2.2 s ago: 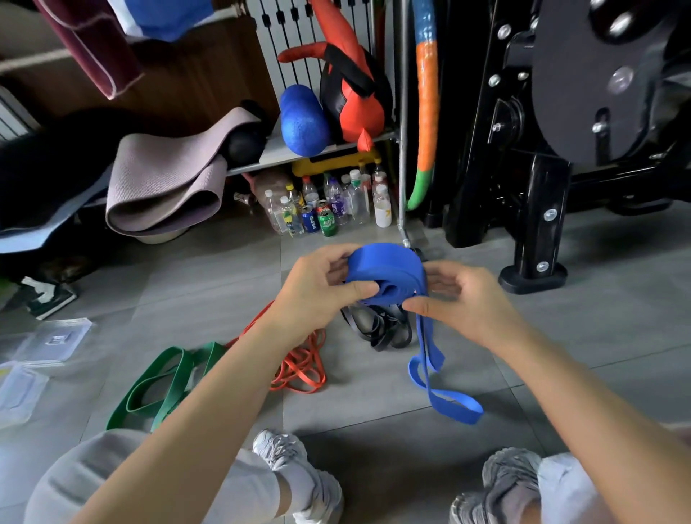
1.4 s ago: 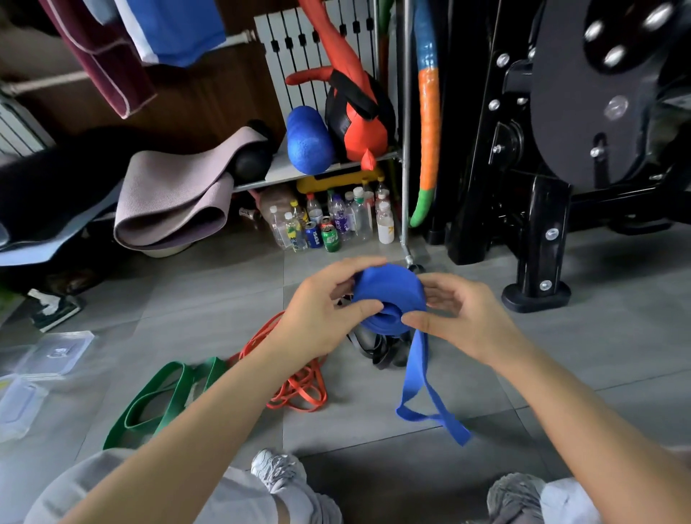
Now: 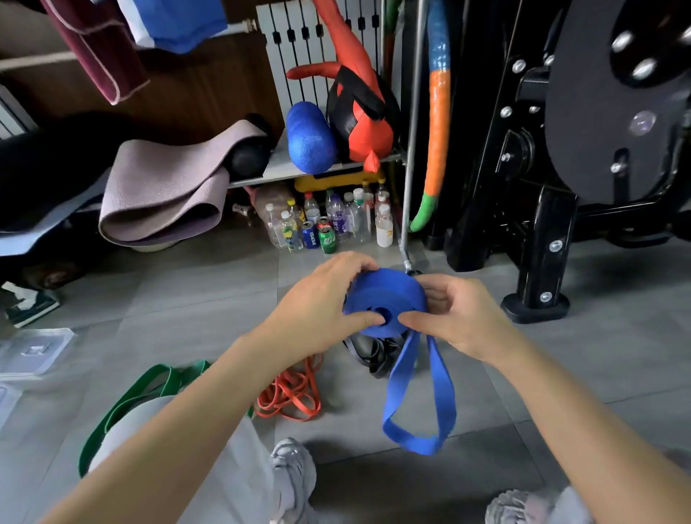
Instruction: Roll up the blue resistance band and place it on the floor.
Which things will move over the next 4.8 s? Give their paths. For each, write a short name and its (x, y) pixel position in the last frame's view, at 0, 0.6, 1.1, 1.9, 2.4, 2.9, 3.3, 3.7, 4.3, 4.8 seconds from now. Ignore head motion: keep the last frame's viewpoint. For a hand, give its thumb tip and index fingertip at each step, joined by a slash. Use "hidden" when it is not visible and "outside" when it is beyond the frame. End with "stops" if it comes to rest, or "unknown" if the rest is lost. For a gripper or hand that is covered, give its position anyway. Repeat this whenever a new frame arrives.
blue resistance band: (385, 301) (372, 293) (385, 317) (375, 309) (376, 306) (378, 337) (331, 296) (282, 296) (301, 330) (331, 373)
left hand: (381, 315)/(382, 261) (367, 303)/(362, 252) (364, 329)/(382, 286) (364, 318)/(362, 270) (362, 318)/(371, 268) (366, 342)/(388, 302) (306, 299)/(312, 254) (257, 303)/(261, 256) (278, 338)/(287, 292) (318, 376)/(335, 331)
right hand: (398, 319)/(396, 286) (387, 319)/(389, 279) (384, 329)/(387, 284) (397, 321)/(391, 284) (387, 330)/(389, 293) (381, 350)/(378, 307) (430, 408)/(425, 379) (438, 379)/(461, 390) (435, 417)/(451, 403) (346, 387)/(343, 355)

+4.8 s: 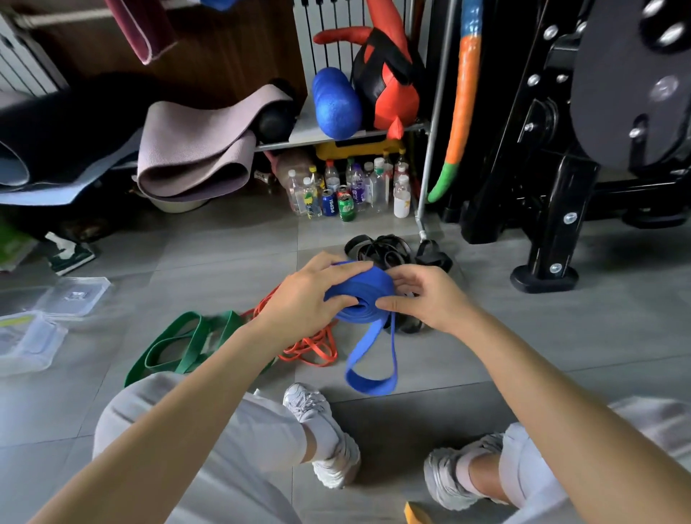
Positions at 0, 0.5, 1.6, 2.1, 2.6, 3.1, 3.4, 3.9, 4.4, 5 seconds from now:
blue resistance band: (364, 293) (371, 288) (371, 296) (371, 294) (380, 300) (379, 294) (386, 278) (416, 220) (457, 262) (476, 330)
left hand: (353, 295)/(370, 258) (363, 293)/(368, 250) (364, 306)/(361, 260) (362, 296)/(367, 249) (374, 305)/(375, 252) (366, 295)/(376, 249) (374, 276)/(364, 237) (405, 223)/(387, 197) (449, 269)/(440, 250) (465, 340)/(461, 331)
right hand: (376, 306)/(374, 280) (392, 307)/(391, 274) (391, 305)/(389, 273) (397, 316)/(392, 272) (396, 310)/(395, 276) (408, 301)/(407, 270) (416, 280)/(422, 264) (447, 238)/(443, 238) (460, 268)/(472, 278) (478, 335)/(494, 341)

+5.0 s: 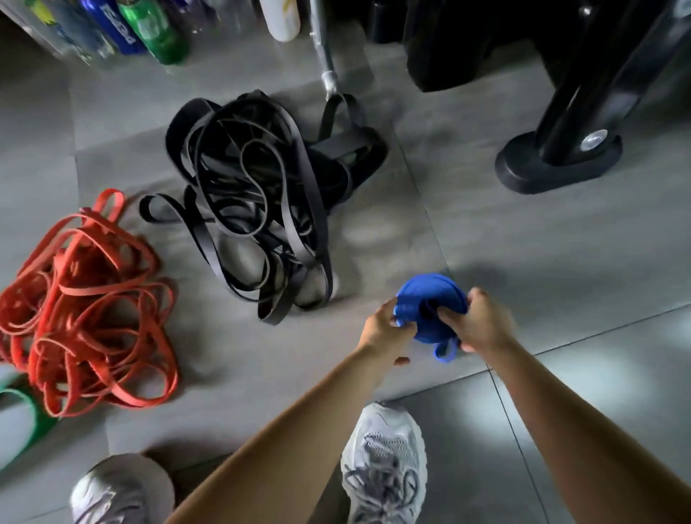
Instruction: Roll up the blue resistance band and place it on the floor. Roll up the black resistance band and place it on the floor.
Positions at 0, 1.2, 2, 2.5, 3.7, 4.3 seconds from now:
black resistance band: (259, 194) (127, 63) hidden hidden outside outside
right hand: (433, 304)/(462, 310) (255, 216)/(291, 173) unknown

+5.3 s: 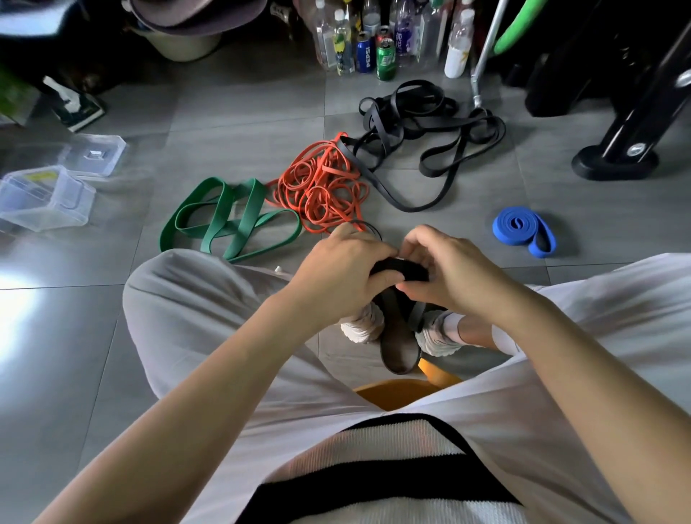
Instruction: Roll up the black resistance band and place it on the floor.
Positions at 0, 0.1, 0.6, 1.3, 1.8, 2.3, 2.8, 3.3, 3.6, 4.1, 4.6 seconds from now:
black resistance band: (399, 272) (399, 274) (400, 268) (389, 242) (392, 234) (392, 252) (394, 227) (400, 239) (404, 216) (402, 202) (395, 179)
left hand: (403, 271)/(398, 255) (399, 276)/(398, 257) (406, 282)/(399, 256) (381, 250)/(384, 234) (380, 253)/(386, 228) (383, 266)/(388, 237) (394, 249)/(395, 219) (393, 250)/(423, 214) (403, 226)/(404, 176) (392, 211)/(409, 165) (385, 186)/(397, 154)
right hand: (398, 285)/(399, 257) (397, 286)/(403, 256) (400, 281)/(401, 244) (387, 256)/(382, 237) (392, 255)/(397, 220) (387, 261)/(383, 238) (388, 248)/(396, 216) (396, 251)/(393, 230) (405, 246)/(407, 216) (405, 222)/(403, 197) (394, 189)/(389, 173)

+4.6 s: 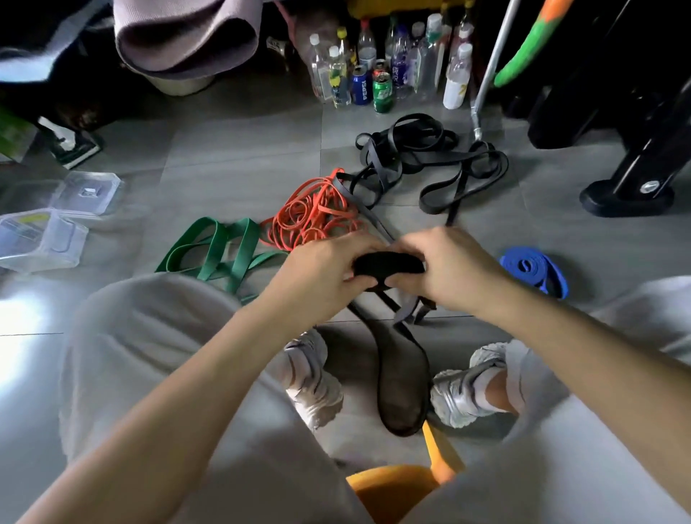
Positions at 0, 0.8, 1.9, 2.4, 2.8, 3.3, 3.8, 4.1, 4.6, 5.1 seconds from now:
black resistance band: (388, 266) (382, 262) (373, 274) (359, 299) (338, 267) (359, 286) (335, 267) (344, 274) (338, 266) (327, 237)
left hand: (375, 275)/(389, 238) (369, 276)/(370, 249) (363, 285)/(365, 253) (355, 309)/(370, 266) (326, 277)/(315, 231) (347, 299)/(354, 259) (323, 271)/(319, 230) (332, 285)/(319, 254) (330, 269)/(346, 222) (316, 250)/(311, 214)
right hand: (386, 277)/(380, 256) (383, 280)/(380, 256) (378, 296)/(375, 263) (361, 314)/(352, 288) (358, 291)/(349, 266) (370, 302)/(353, 277) (361, 300)/(353, 266) (359, 299)/(356, 264) (347, 283)/(342, 251) (344, 266)/(333, 233)

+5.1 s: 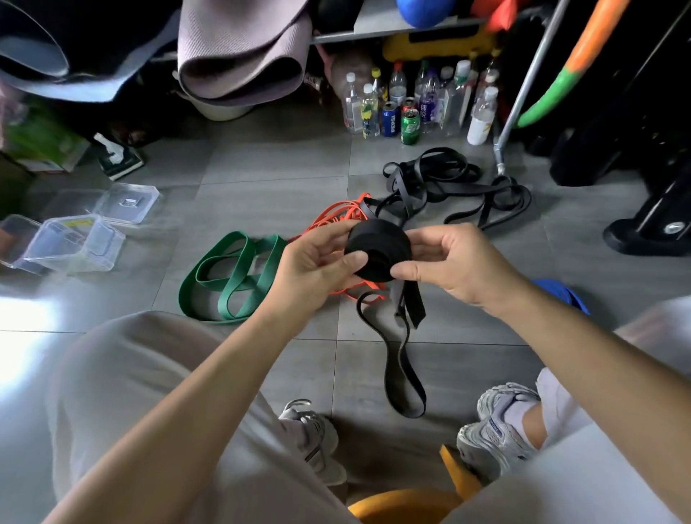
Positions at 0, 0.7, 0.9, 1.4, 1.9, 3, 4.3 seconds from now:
black resistance band: (378, 250) (375, 254) (375, 262) (376, 257) (394, 279) (392, 287) (382, 263)
left hand: (366, 261)/(366, 228) (363, 263)/(370, 219) (370, 273)/(371, 236) (360, 264)/(371, 221) (379, 285)/(396, 244) (378, 293)/(401, 255) (364, 274)/(364, 227)
right hand: (392, 277)/(385, 246) (392, 282)/(385, 249) (391, 286)/(383, 256) (391, 281)/(385, 249) (397, 290)/(388, 268) (394, 298)/(392, 277) (398, 287)/(392, 250)

